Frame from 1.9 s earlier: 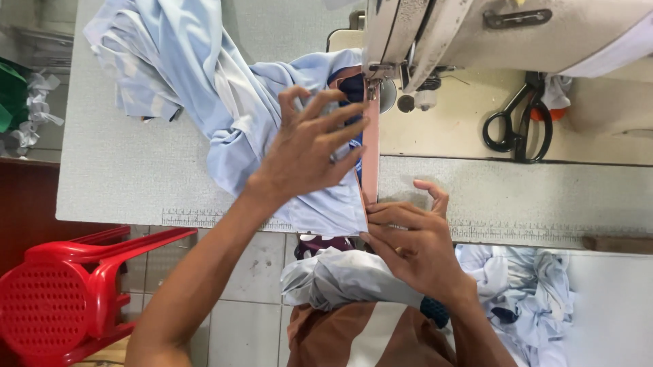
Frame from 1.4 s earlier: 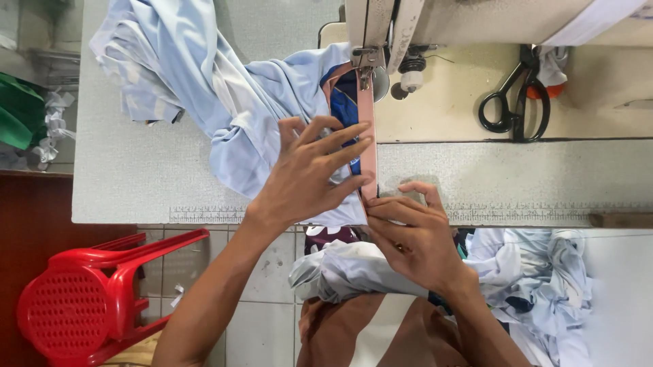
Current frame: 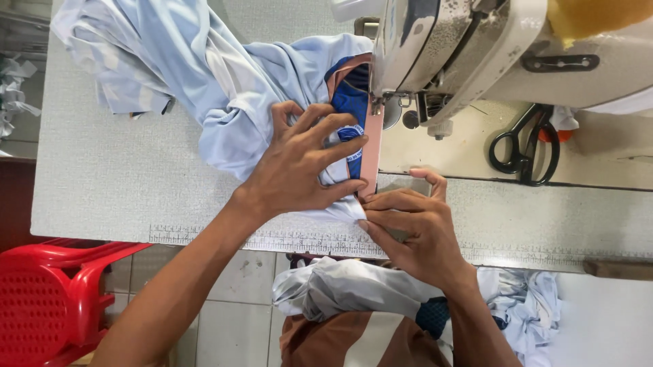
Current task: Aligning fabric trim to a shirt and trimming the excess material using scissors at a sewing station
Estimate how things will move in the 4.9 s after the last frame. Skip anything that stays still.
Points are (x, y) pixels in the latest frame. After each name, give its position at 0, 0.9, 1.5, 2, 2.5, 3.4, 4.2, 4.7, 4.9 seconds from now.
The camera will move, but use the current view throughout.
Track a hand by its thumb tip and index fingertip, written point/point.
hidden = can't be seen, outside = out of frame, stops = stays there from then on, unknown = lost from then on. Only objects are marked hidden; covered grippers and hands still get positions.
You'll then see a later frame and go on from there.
light blue shirt with pink collar trim: (235, 90) (257, 163) (260, 142) (258, 135) (256, 131) (234, 103) (233, 58) (242, 98) (250, 108)
left hand: (368, 182)/(365, 145) (348, 195)/(367, 194) (350, 245)/(384, 229) (367, 188)/(399, 181) (380, 182)/(372, 190) (367, 192)/(364, 161) (368, 141)/(370, 105) (385, 152)/(369, 150) (366, 179)/(377, 151)
right hand: (359, 226)/(358, 225) (380, 211)/(381, 204) (374, 238)/(375, 240) (387, 241)/(374, 242) (394, 238)/(377, 241) (368, 225)/(361, 222) (367, 171)/(359, 166) (371, 162)/(374, 160) (374, 157)/(375, 151)

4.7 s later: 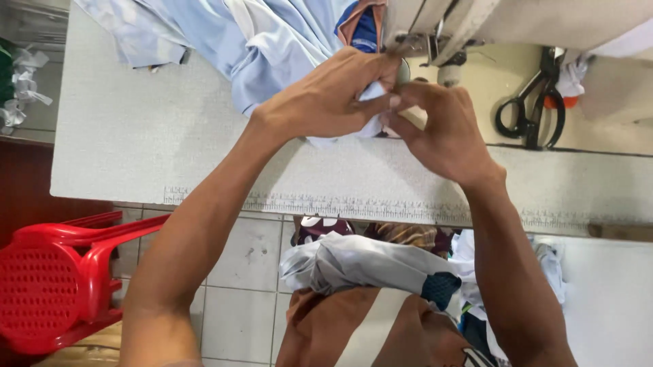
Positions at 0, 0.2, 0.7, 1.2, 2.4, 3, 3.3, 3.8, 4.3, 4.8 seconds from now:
light blue shirt with pink collar trim: (260, 41) (267, 54) (270, 67) (273, 64) (265, 54) (265, 42) (263, 44) (262, 32) stops
left hand: (398, 95)/(383, 92) (379, 127)/(390, 95) (393, 123)/(391, 97) (395, 124)/(392, 119) (371, 139)/(384, 122) (367, 133)/(382, 112) (366, 124)/(380, 104) (362, 101)/(380, 81) (360, 105)/(382, 89) (366, 109)/(384, 91)
right hand: (383, 112)/(386, 111) (386, 108)/(387, 102) (388, 101)/(390, 101) (388, 136)/(384, 139) (394, 147)/(385, 140) (395, 141)/(385, 135) (394, 130)/(384, 126) (394, 113)/(383, 108) (393, 115)/(384, 108) (386, 127)/(383, 107)

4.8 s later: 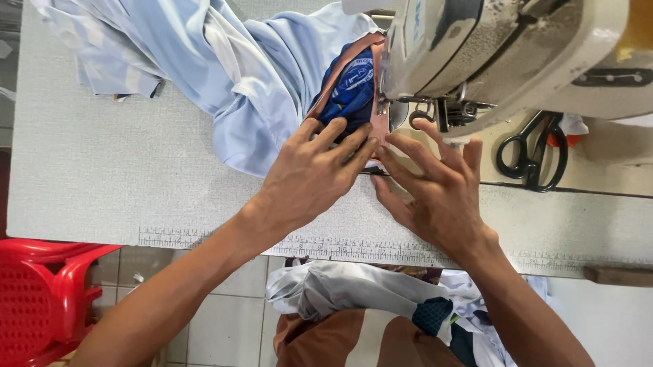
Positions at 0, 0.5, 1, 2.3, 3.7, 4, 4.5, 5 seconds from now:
light blue shirt with pink collar trim: (240, 71) (240, 62) (238, 50) (233, 96) (211, 36) (205, 26) (191, 43) (119, 89)
black scissors: (536, 149) (536, 149) (536, 149) (536, 149) (536, 149) (536, 149) (536, 149) (529, 171)
left hand: (355, 153)/(375, 136) (356, 142)/(375, 123) (359, 120)/(376, 102) (400, 185)/(396, 184) (348, 108)/(370, 105) (346, 89)/(373, 88) (325, 89)/(368, 42) (250, 123)/(237, 48)
right hand: (376, 172)/(374, 152) (367, 172)/(374, 139) (360, 167)/(377, 121) (393, 153)/(387, 159) (375, 173)/(377, 153) (393, 172)/(392, 160) (518, 170)/(553, 137) (528, 216)/(546, 150)

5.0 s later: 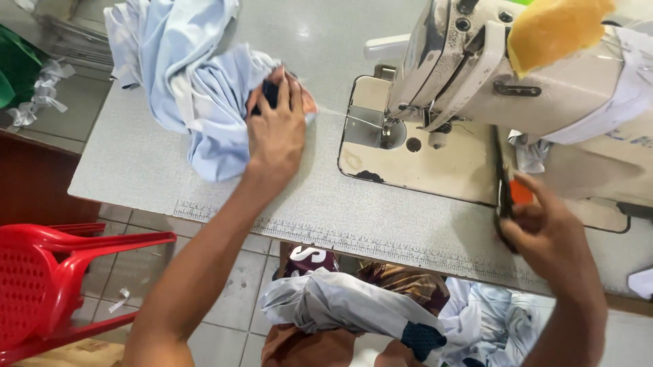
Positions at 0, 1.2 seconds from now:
light blue shirt with pink collar trim: (204, 92) (214, 163)
black scissors: (503, 192) (428, 259)
left hand: (289, 132)/(292, 77) (313, 244)/(334, 192)
right hand: (503, 227)/(515, 176) (429, 303)/(439, 256)

